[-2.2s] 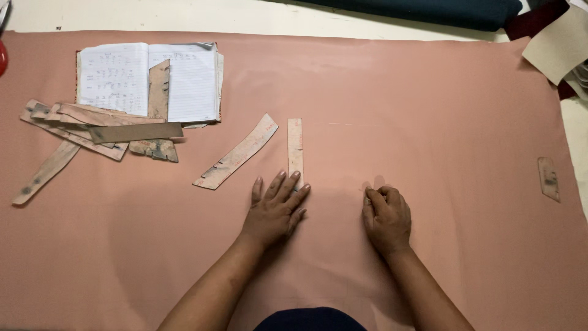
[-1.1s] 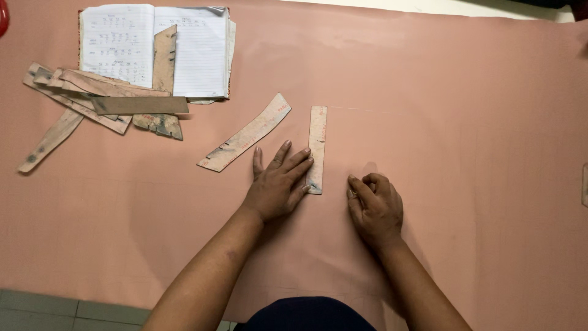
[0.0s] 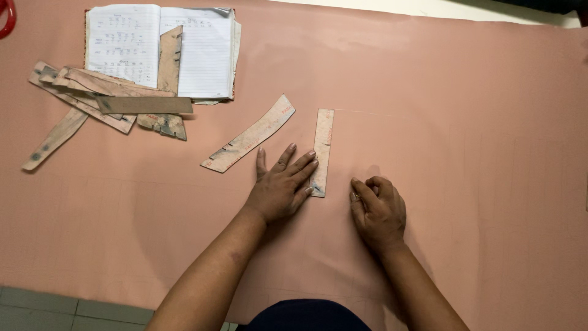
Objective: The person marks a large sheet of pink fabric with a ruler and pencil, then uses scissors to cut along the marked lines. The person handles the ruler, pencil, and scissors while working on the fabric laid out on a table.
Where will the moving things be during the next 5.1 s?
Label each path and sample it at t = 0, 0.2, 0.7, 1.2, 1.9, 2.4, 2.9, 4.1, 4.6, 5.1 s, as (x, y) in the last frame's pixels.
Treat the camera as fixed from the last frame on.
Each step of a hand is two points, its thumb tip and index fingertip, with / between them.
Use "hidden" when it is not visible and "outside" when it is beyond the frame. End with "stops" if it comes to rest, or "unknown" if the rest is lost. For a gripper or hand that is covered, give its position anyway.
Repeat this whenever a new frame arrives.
straight cardboard template strip: (322, 153) (322, 152) (324, 153) (324, 153) (333, 152) (335, 141) (332, 148) (324, 158) (313, 154) (312, 152)
thin pencil-like marking tool: (357, 196) (363, 196) (336, 202) (333, 202) (318, 190) (319, 174) (328, 108) hidden hidden hidden
curved cardboard template strip: (252, 137) (252, 137) (252, 137) (252, 137) (252, 137) (252, 137) (252, 137) (214, 137) stops
left hand: (310, 187)/(316, 161) (311, 188)/(316, 161) (313, 188)/(316, 163) (315, 188)/(317, 162) (345, 220)/(347, 207) (346, 210)/(348, 195) (347, 187)/(342, 186) (255, 158)/(246, 134) (306, 172)/(309, 147) (302, 172)/(302, 145)
right hand: (354, 194)/(356, 182) (355, 196)/(355, 184) (330, 203)/(326, 198) (331, 204)/(329, 200) (321, 185)/(323, 186) (316, 164)/(323, 165) (325, 99)/(331, 101) (330, 177)/(335, 155) (326, 170)/(323, 153) (327, 169)/(322, 157)

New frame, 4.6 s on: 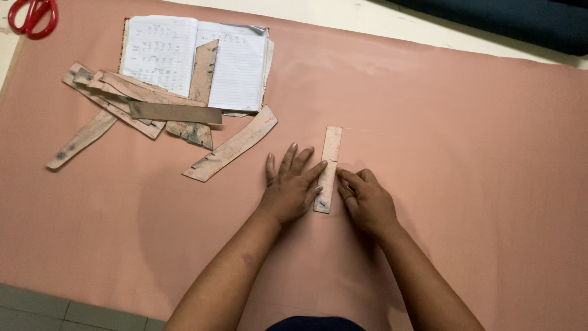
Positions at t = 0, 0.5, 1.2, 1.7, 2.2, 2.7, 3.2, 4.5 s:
straight cardboard template strip: (328, 170) (327, 169) (327, 168) (327, 170) (326, 170) (362, 170) (329, 164) (328, 169)
thin pencil-like marking tool: hidden hidden hidden hidden (327, 169) (385, 168) (355, 168) (349, 187)
left hand: (320, 188)/(325, 163) (316, 187)/(318, 160) (317, 188)/(319, 161) (319, 189)/(321, 160) (312, 183)/(307, 155) (311, 185)/(305, 157) (322, 197)/(322, 164) (319, 203)/(322, 169)
right hand: (341, 187)/(338, 170) (341, 187)/(336, 174) (338, 192)/(336, 174) (339, 194)/(338, 175) (329, 173)/(315, 158) (369, 184)/(381, 169) (334, 172)/(338, 178) (338, 186)/(338, 172)

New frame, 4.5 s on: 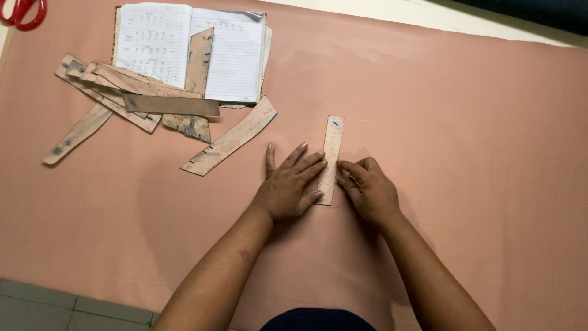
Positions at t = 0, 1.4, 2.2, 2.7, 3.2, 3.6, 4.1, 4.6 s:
straight cardboard template strip: (330, 160) (331, 161) (333, 160) (336, 155) (338, 136) (335, 152) (334, 154) (330, 154)
thin pencil-like marking tool: (351, 178) (347, 210) (369, 191) (319, 198) (322, 172) (332, 116) (343, 113) (383, 159)
left hand: (321, 195)/(324, 161) (321, 194)/(325, 163) (318, 192)/(328, 168) (353, 225)/(356, 207) (346, 207)/(349, 191) (346, 181)/(332, 153) (344, 187)/(341, 182) (332, 183)/(332, 181)
right hand: (340, 178)/(340, 163) (336, 211)/(335, 209) (359, 192)/(362, 187) (317, 193)/(320, 193) (316, 161)/(324, 162) (331, 106)/(334, 111) (343, 104)/(347, 108) (430, 163)/(422, 152)

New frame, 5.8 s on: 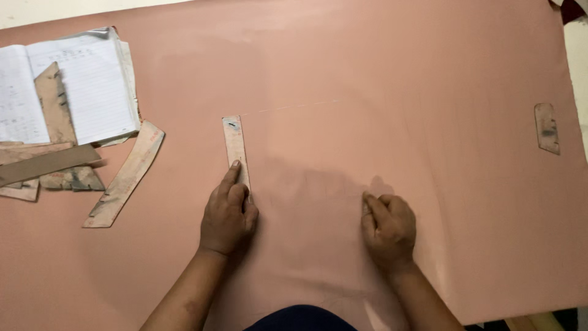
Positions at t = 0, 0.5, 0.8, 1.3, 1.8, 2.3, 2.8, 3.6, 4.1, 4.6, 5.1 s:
straight cardboard template strip: (236, 162) (233, 172) (233, 171) (235, 154) (238, 143) (241, 144) (244, 146) (237, 138) (216, 142) (239, 152) (243, 152)
thin pencil-like marking tool: (357, 213) (327, 254) (328, 253) (324, 231) (324, 212) (350, 191) (335, 188) (308, 194) (290, 192) stops
left hand: (249, 203)/(244, 193) (246, 213)/(240, 203) (247, 214)/(240, 202) (247, 194)/(243, 182) (247, 191)/(246, 169) (250, 198)/(252, 175) (258, 202)/(259, 179) (236, 178)/(219, 162) (230, 179)/(222, 177) (240, 184)/(236, 177) (243, 186)/(231, 150)
right hand: (367, 206)/(367, 198) (328, 251)/(325, 233) (328, 250)/(326, 234) (324, 230)/(323, 220) (325, 212)/(323, 203) (347, 190)/(352, 180) (332, 187)/(338, 170) (305, 193)/(309, 172) (285, 190)/(285, 167) stops

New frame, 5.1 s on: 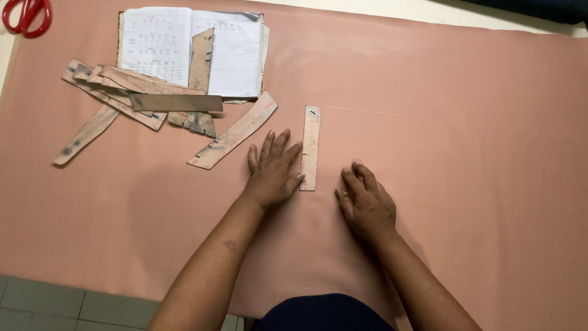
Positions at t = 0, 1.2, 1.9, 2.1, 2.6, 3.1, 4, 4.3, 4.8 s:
straight cardboard template strip: (311, 148) (315, 150) (316, 150) (316, 150) (318, 150) (320, 149) (326, 139) (323, 147) (324, 148)
thin pencil-like marking tool: (343, 194) (335, 196) (339, 189) (341, 187) (315, 191) (351, 166) (310, 174) (318, 114) (322, 105)
left hand: (301, 178)/(300, 143) (306, 182)/(309, 151) (307, 178)/(309, 149) (308, 178)/(310, 149) (310, 181)/(311, 151) (310, 180)/(316, 167) (338, 206)/(338, 194) (337, 184)/(334, 180) (336, 181)/(331, 180)
right hand: (339, 192)/(346, 170) (332, 195)/(333, 171) (347, 175)/(341, 168) (344, 179)/(339, 178) (320, 197)/(320, 192) (348, 169)/(347, 163) (310, 163)/(315, 163) (317, 105)/(322, 108) (324, 95)/(330, 98)

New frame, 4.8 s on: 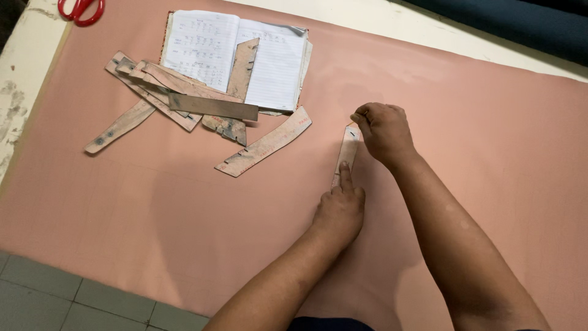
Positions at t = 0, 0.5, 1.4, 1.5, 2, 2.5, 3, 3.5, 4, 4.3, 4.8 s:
straight cardboard template strip: (345, 165) (344, 168) (339, 146) (332, 159) (329, 162) stops
thin pencil-like marking tool: (351, 123) (350, 144) (348, 188) hidden hidden hidden hidden hidden hidden (337, 210) (328, 209)
curved cardboard template strip: (268, 144) (268, 144) (249, 131) stops
left hand: (353, 201)/(349, 199) (314, 174)/(313, 148) (295, 168)/(289, 150) (308, 175)/(305, 153) (314, 186)/(319, 159) (316, 192)/(319, 163) (317, 198)/(318, 164) stops
right hand: (355, 114)/(360, 118) (346, 152)/(359, 124) (331, 181)/(332, 177) (319, 203)/(321, 197) (342, 180)/(340, 165) (338, 186)/(338, 166) (338, 188)/(337, 167) (338, 189)/(339, 168) (351, 185)/(345, 180) (336, 212)/(331, 207) (332, 215)/(333, 212)

